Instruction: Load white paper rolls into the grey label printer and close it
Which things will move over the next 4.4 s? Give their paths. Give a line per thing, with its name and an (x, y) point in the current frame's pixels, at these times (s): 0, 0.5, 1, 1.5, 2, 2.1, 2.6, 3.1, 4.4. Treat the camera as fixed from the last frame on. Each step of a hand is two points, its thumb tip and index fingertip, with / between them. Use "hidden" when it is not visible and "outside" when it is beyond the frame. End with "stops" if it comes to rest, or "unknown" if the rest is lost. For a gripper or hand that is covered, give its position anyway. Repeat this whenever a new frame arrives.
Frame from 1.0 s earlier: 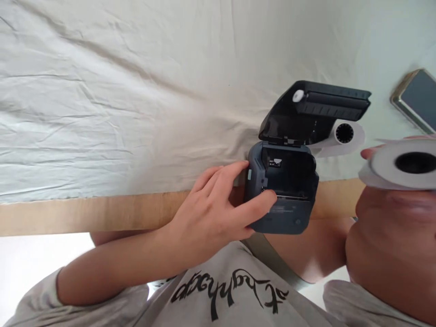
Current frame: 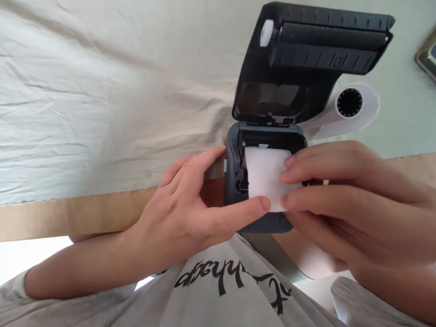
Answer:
grey label printer: (266, 177) (267, 178) (269, 179) (268, 179) (267, 179) (267, 179) (262, 169) (260, 168) (264, 173)
thick white paper roll with narrow core: (270, 174) (271, 192) (272, 210) (273, 209) (273, 208) (271, 209) (268, 198) (266, 197) (266, 193)

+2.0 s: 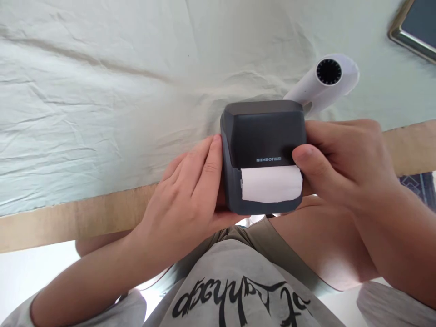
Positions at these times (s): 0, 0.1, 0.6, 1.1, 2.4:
grey label printer: (263, 157) (262, 157) (257, 147) (254, 147) (258, 149)
thick white paper roll with narrow core: (271, 183) (270, 183) (265, 173) (263, 172) (262, 168)
left hand: (256, 203)/(232, 134) (254, 201)/(234, 135) (248, 194)/(224, 131) (245, 193)/(229, 132) (252, 207)/(227, 137)
right hand: (292, 144)/(321, 164) (290, 148)/(316, 164) (286, 142)/(310, 156) (289, 147)/(300, 156) (277, 132)/(332, 132)

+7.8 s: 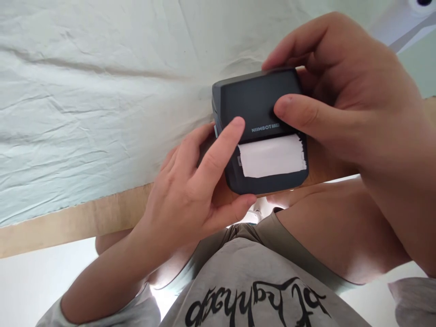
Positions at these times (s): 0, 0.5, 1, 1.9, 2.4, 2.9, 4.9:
thin white paper roll with wide black core: (272, 155) (273, 156) (276, 156) (270, 156) (267, 157) (263, 134) (338, 81)
left hand: (256, 200)/(245, 127) (252, 195)/(250, 129) (255, 196)/(245, 131) (260, 201)/(231, 125) (265, 192)/(228, 122) (260, 193)/(230, 121) (255, 194)/(230, 124)
right hand: (270, 102)/(261, 74) (271, 111)/(252, 84) (300, 110)/(291, 65) (288, 121)/(277, 72) (281, 148)/(281, 54) (311, 58)/(309, 6) unknown

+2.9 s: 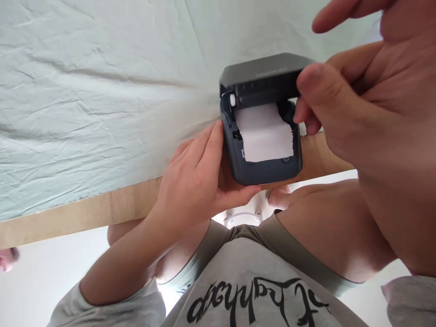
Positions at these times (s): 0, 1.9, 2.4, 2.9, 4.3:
thick white paper roll with narrow core: (375, 46) (375, 46) hidden hidden (257, 111)
thin white paper roll with wide black core: (264, 130) (325, 88) (325, 88) hidden hidden

